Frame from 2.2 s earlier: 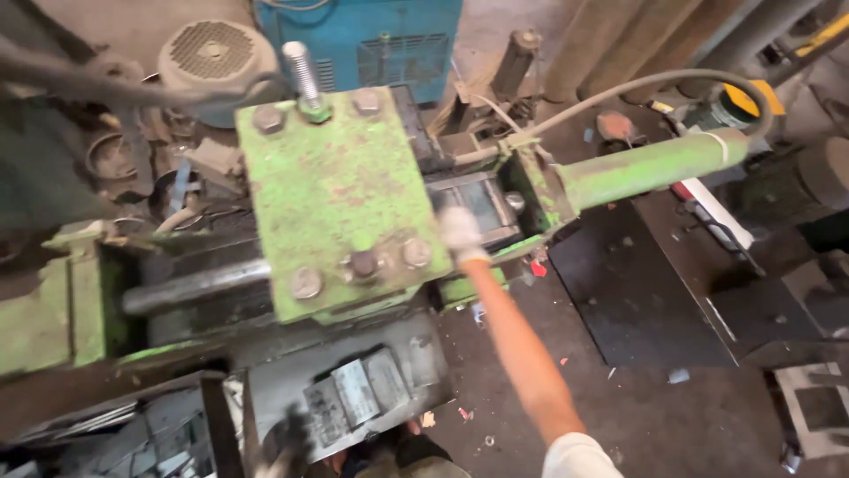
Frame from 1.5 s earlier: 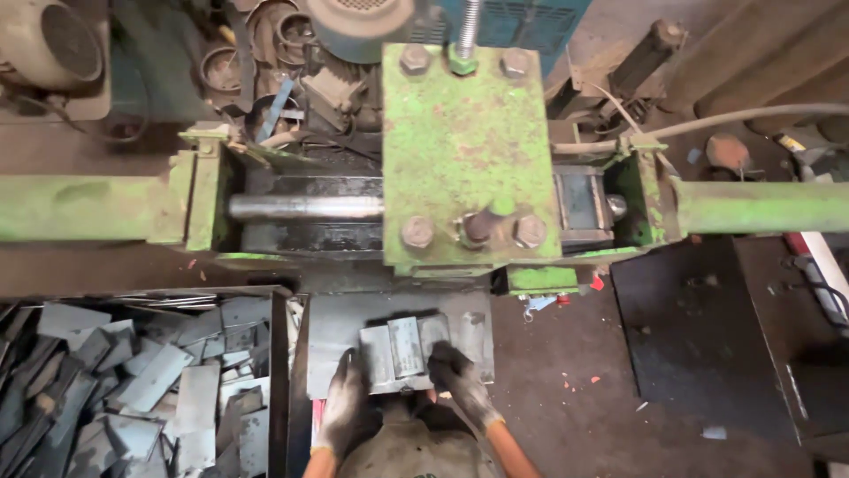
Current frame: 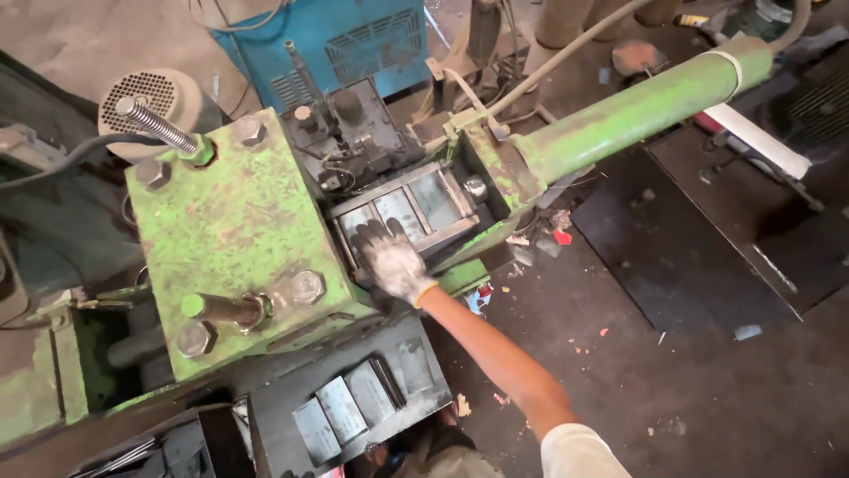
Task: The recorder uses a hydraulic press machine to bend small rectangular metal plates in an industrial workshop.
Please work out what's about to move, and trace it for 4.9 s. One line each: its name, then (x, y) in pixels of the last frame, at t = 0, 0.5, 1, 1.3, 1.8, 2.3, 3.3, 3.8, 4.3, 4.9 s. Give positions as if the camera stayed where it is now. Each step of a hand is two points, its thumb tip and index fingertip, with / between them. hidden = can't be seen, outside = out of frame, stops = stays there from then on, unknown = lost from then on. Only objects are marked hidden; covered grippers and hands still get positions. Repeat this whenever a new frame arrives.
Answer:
blue-grey metal plate: (358, 226) (353, 235) (353, 235) (353, 235) (353, 235) (353, 235) (353, 235) (353, 235) (353, 235) (232, 352)
rectangular steel plate: hidden hidden outside (298, 453) (281, 467) outside outside outside hidden hidden
rectangular steel plate: hidden hidden hidden hidden hidden hidden hidden outside (209, 460) hidden
right hand: (367, 265)/(356, 240) (435, 329)/(438, 320) (473, 311)/(474, 318) (357, 424)/(347, 415) (279, 468)/(290, 446) outside/(233, 474) outside (204, 470)/(221, 446) (234, 318)/(249, 293) (257, 345)/(257, 320)

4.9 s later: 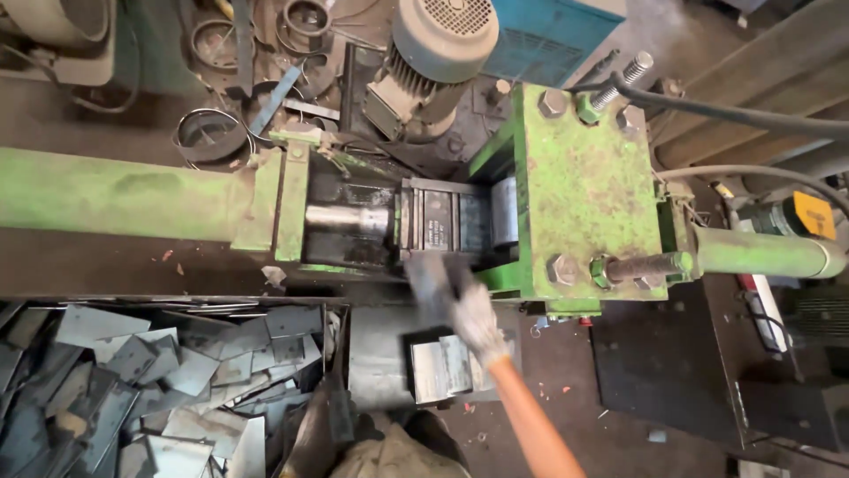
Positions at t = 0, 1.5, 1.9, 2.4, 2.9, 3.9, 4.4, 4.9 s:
blue-grey metal plate: (471, 222) (455, 333) hidden hidden hidden hidden hidden hidden
blue-grey metal plate: (462, 224) (462, 224) (462, 224) (460, 218) (481, 331) hidden hidden hidden
left hand: (327, 383)/(345, 390) (353, 334)/(360, 327) (399, 221)/(395, 208) (349, 363)/(357, 356) (344, 355)/(356, 353) (387, 321)/(387, 311) unknown
right hand: (448, 288)/(451, 263) (466, 331)/(462, 311) (459, 355)/(464, 340) (425, 240)/(442, 225) (490, 331)/(487, 313) (423, 254)/(437, 239) (523, 338)/(518, 336) (585, 318)/(576, 314)

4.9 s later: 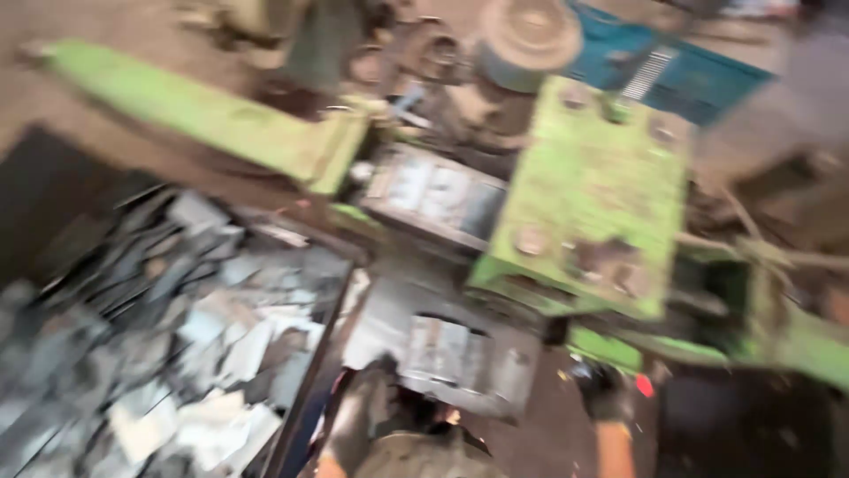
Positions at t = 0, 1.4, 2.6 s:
grey steel plate: hidden (343, 333) (264, 355)
left hand: (368, 377)/(383, 371) (106, 406)/(45, 403) (236, 374)/(239, 361)
right hand: (607, 363)/(598, 356) (340, 322)/(343, 317) (265, 337)/(263, 336)

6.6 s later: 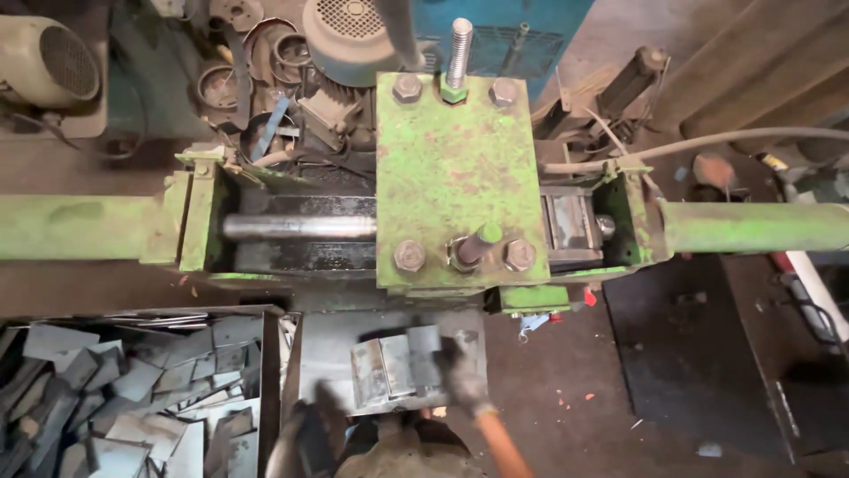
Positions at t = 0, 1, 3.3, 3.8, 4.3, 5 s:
left hand: (313, 418)/(322, 409) (348, 383)/(334, 369) unknown
right hand: (442, 353)/(447, 336) (523, 212)/(536, 204) (504, 283)/(507, 255) (492, 287)/(497, 258) (507, 328)/(506, 318) (378, 333)/(378, 317)

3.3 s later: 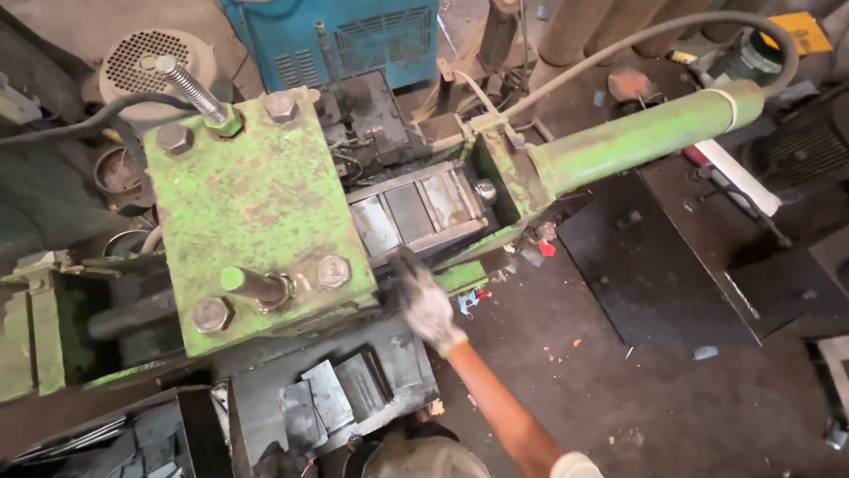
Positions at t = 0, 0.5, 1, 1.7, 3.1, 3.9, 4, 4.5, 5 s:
grey steel plate: hidden hidden hidden hidden outside outside (152, 476) (122, 432) (138, 445)
pale steel plate: hidden hidden hidden hidden hidden outside outside (136, 461) (157, 454)
right hand: (400, 288)/(394, 259) (389, 296)/(386, 266) (445, 323)/(442, 313) (314, 372)/(313, 355) (206, 476)/(220, 451) outside/(153, 449) (132, 469)/(171, 432) (118, 456)/(157, 432) (127, 449)/(144, 418)

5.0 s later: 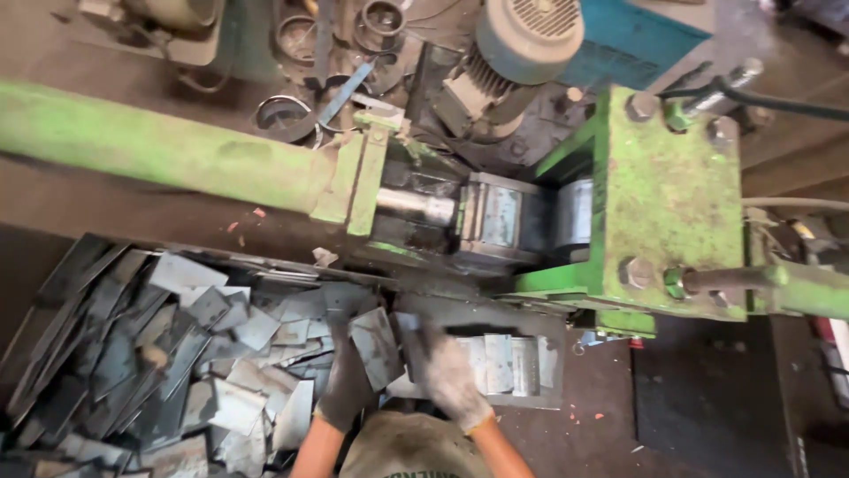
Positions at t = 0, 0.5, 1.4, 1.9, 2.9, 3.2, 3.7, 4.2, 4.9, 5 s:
dark steel plate: hidden hidden hidden (496, 272) (468, 355) (472, 352) (467, 361) stops
grey steel plate: (411, 339) (428, 375) hidden hidden hidden hidden hidden hidden hidden hidden
pale steel plate: (377, 348) (402, 362) hidden hidden (414, 372) stops
left hand: (342, 318)/(382, 309) (406, 346)/(416, 341) (413, 365)/(408, 349) (435, 371)/(432, 359) (471, 391)/(457, 362) (479, 377)/(449, 351) (471, 377)/(460, 360) (472, 370)/(458, 373) (481, 374)/(438, 345) (480, 374)/(437, 345)
right hand: (410, 339)/(414, 317) (440, 369)/(434, 352) (511, 236)/(511, 198) (517, 289)/(507, 250) (488, 366)/(493, 345) (484, 377)/(484, 348) (468, 341)/(470, 313) (459, 214)/(482, 187) (513, 359)/(513, 341) (515, 351)/(514, 333)

